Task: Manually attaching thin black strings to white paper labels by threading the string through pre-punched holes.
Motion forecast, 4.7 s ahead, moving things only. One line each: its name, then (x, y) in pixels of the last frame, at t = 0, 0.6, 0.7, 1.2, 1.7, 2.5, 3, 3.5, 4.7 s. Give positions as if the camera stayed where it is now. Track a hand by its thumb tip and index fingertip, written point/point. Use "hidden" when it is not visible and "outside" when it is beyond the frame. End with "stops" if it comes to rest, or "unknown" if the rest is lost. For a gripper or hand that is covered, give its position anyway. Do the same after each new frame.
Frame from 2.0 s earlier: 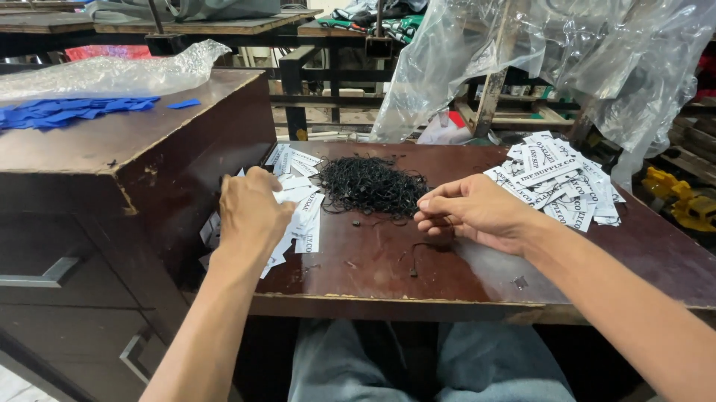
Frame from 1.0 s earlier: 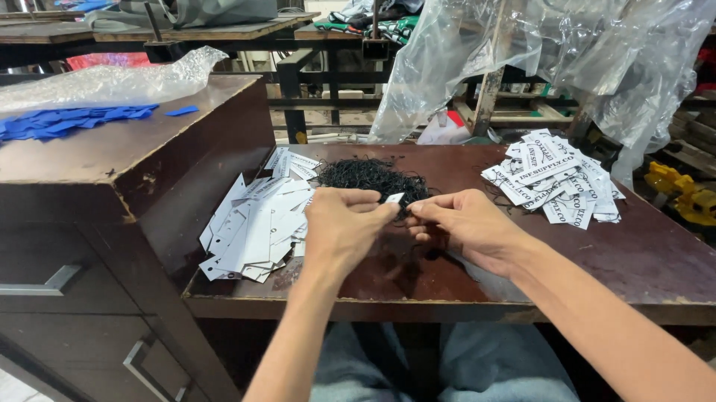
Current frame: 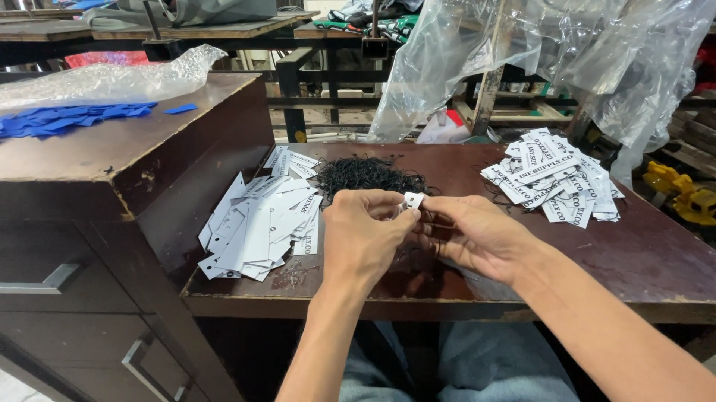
white paper label: (412, 203) (413, 205) (411, 205) (402, 219) (405, 244) (414, 250) (398, 234) (386, 222) (370, 213)
thin black string: (426, 227) (426, 228) (428, 229) (421, 228) (444, 235) (405, 215) (404, 209) (412, 207) (433, 206)
left hand: (412, 215)/(401, 197) (418, 219)/(412, 204) (417, 220)/(412, 207) (415, 224)/(419, 206) (414, 227)/(400, 203) (397, 214)/(395, 210) (376, 205)/(374, 205) (358, 205)/(358, 203) (338, 197)/(339, 202)
right hand: (416, 197)/(407, 209) (415, 196)/(415, 212) (419, 197)/(418, 214) (407, 196)/(407, 212) (400, 209)/(398, 215) (402, 216)/(394, 206) (420, 214)/(413, 199) (446, 216)/(440, 203) (481, 216)/(472, 204)

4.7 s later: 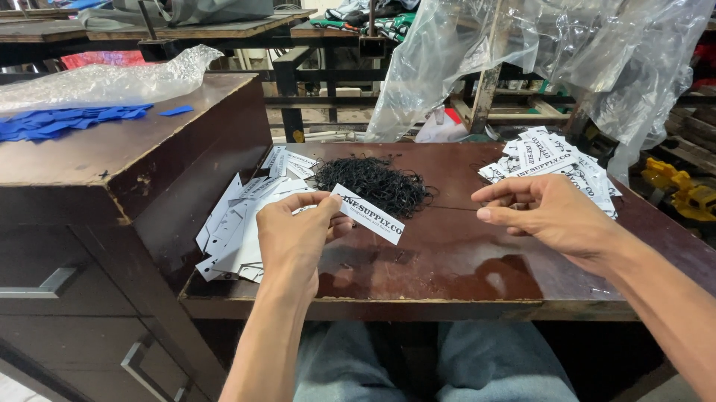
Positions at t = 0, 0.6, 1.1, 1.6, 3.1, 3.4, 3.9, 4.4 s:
white paper label: (368, 214) (382, 211) (386, 206) (477, 154) hidden hidden hidden hidden
thin black string: (431, 207) (376, 208) (377, 202) hidden hidden hidden hidden hidden
left hand: (336, 198)/(337, 204) (355, 199)/(347, 194) (357, 200)/(351, 197) (356, 208)/(359, 215) (317, 210)/(325, 204) (358, 228)/(360, 223) (366, 224)/(365, 233) (404, 221)/(410, 223)
right hand: (479, 216)/(469, 204) (443, 231)/(440, 216) (407, 235)/(411, 216) (497, 183)/(503, 162) (437, 223)/(435, 218) (438, 224)/(436, 219) (432, 222)/(430, 219) (397, 213)/(390, 214)

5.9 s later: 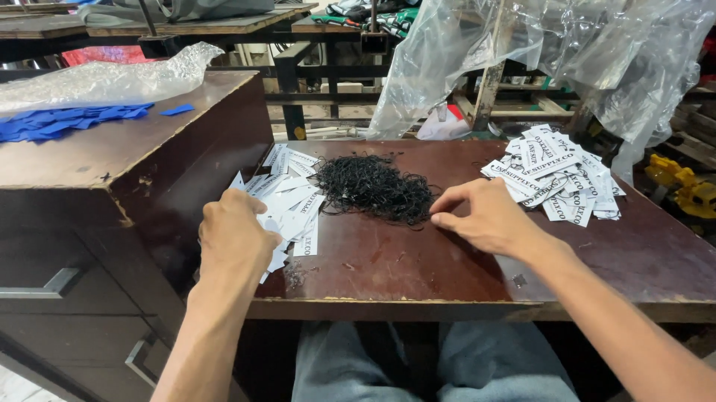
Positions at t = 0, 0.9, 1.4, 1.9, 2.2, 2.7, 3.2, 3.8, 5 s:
white paper label: hidden hidden hidden (263, 203) (272, 194) (356, 227) (387, 231) (392, 233) (388, 244)
thin black string: hidden hidden hidden (433, 213) (430, 213) (415, 215) (410, 217) (416, 211) (404, 215)
left hand: (266, 237)/(257, 211) (261, 245)/(258, 210) (277, 232)/(257, 196) (269, 220)/(259, 181) (295, 195)/(272, 171) (354, 211)/(361, 208) (391, 221)/(395, 195) (403, 215)/(396, 195) (404, 219)/(400, 211)
right hand: (437, 219)/(431, 216) (437, 218)/(441, 223) (436, 218)/(438, 223) (437, 211)/(446, 217) (434, 203)/(441, 207) (420, 211)/(413, 205) (402, 212)/(401, 209) (407, 205)/(397, 206) (401, 209)/(398, 217)

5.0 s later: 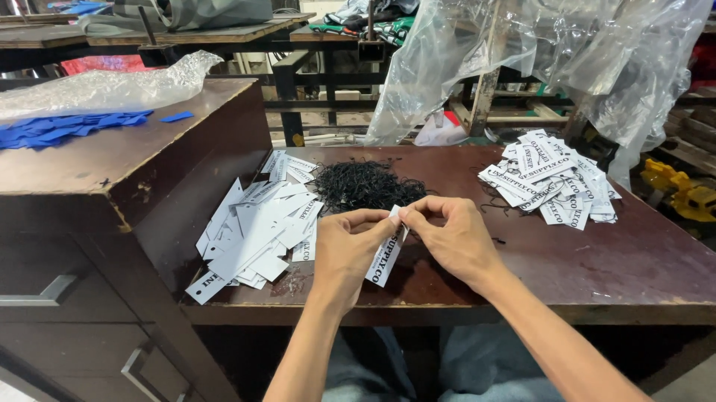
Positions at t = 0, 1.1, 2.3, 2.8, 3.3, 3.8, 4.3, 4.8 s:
white paper label: (387, 248) (407, 238) (403, 220) (395, 214) (389, 209) (389, 209) (392, 214) (501, 156)
thin black string: (403, 219) (386, 211) (434, 202) (441, 208) (444, 219) (407, 230) (397, 245) hidden
left hand: (402, 222)/(398, 214) (382, 216)/(386, 218) (373, 210)/(381, 215) (366, 205)/(373, 208) (362, 204)/(368, 207) (359, 200)/(363, 208) (366, 201)/(367, 202) (369, 197)/(377, 206)
right hand: (400, 213)/(396, 221) (394, 209)/(399, 208) (451, 203)/(452, 200) (467, 216)/(470, 214) (481, 228)/(481, 230) (483, 232)/(481, 235) (427, 218)/(424, 213) (527, 171)/(526, 167)

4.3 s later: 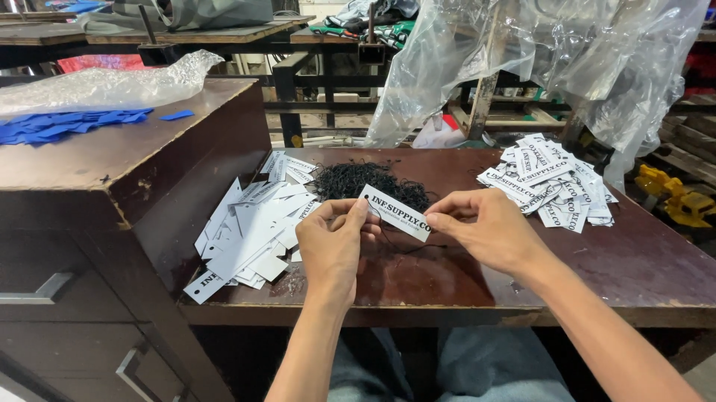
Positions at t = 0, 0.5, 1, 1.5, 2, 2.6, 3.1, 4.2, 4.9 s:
white paper label: (395, 213) (502, 158) (494, 180) stops
white paper label: hidden hidden hidden hidden hidden (269, 234) (295, 212) hidden (377, 212)
thin black string: hidden hidden hidden hidden hidden (416, 231) (423, 239) (437, 213) (427, 205)
tangled bunch of black strings: (367, 186) (367, 186) (367, 186) (367, 186) (367, 186) (367, 186) (367, 186) (367, 186) (373, 200)
left hand: (366, 201)/(367, 203) (370, 197)/(377, 207) (375, 206)/(384, 219) (274, 217)/(270, 201) (257, 238)/(254, 210) (254, 243)/(261, 211) (293, 230)/(295, 215) (364, 228)/(364, 235) (367, 217)/(375, 217)
right hand: (427, 219)/(424, 214) (526, 173)/(524, 169) (523, 173)/(521, 176) (468, 224)/(462, 215) (455, 229)/(447, 222) (419, 233)/(420, 239) (432, 234)/(428, 245) (444, 208)/(441, 209) (442, 197)/(440, 204)

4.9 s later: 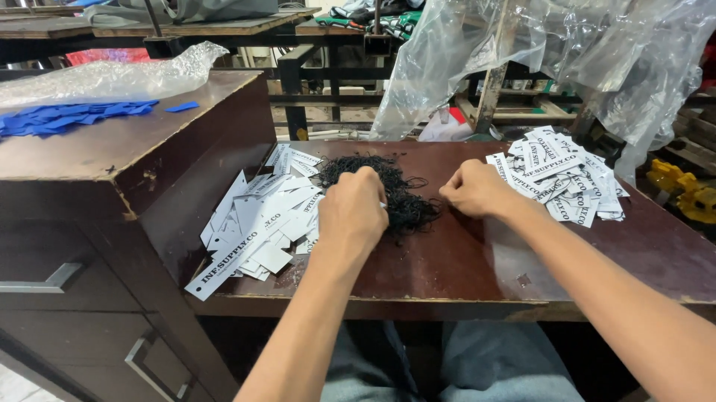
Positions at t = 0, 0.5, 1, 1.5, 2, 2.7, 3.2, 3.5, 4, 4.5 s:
white paper label: (383, 205) hidden hidden hidden hidden hidden (348, 234) (335, 234) (312, 234) (344, 207)
thin black string: (433, 199) (452, 197) (464, 199) (482, 197) (498, 196) (530, 204) (506, 199) (530, 204) (512, 234) (488, 247)
tangled bunch of black strings: (378, 192) (375, 194) (382, 195) (374, 193) (385, 198) (365, 195) (358, 191) (368, 192) (363, 195) (366, 190)
left hand: (372, 210)/(380, 211) (321, 190)/(323, 183) (371, 199)/(380, 195) (346, 171)/(356, 170) (397, 207)/(382, 198) (321, 187)/(319, 177) (413, 217)/(421, 209) (368, 187)/(376, 188) (335, 178)/(296, 155) (363, 176)/(364, 172)
right hand: (448, 191)/(447, 198) (471, 183)/(480, 180) (496, 193)/(497, 186) (524, 172)/(525, 168) (564, 177)/(564, 175) (583, 178)/(582, 176) (545, 157)/(548, 153) (544, 167)/(546, 160) (510, 186)/(512, 174) (460, 197)/(455, 189)

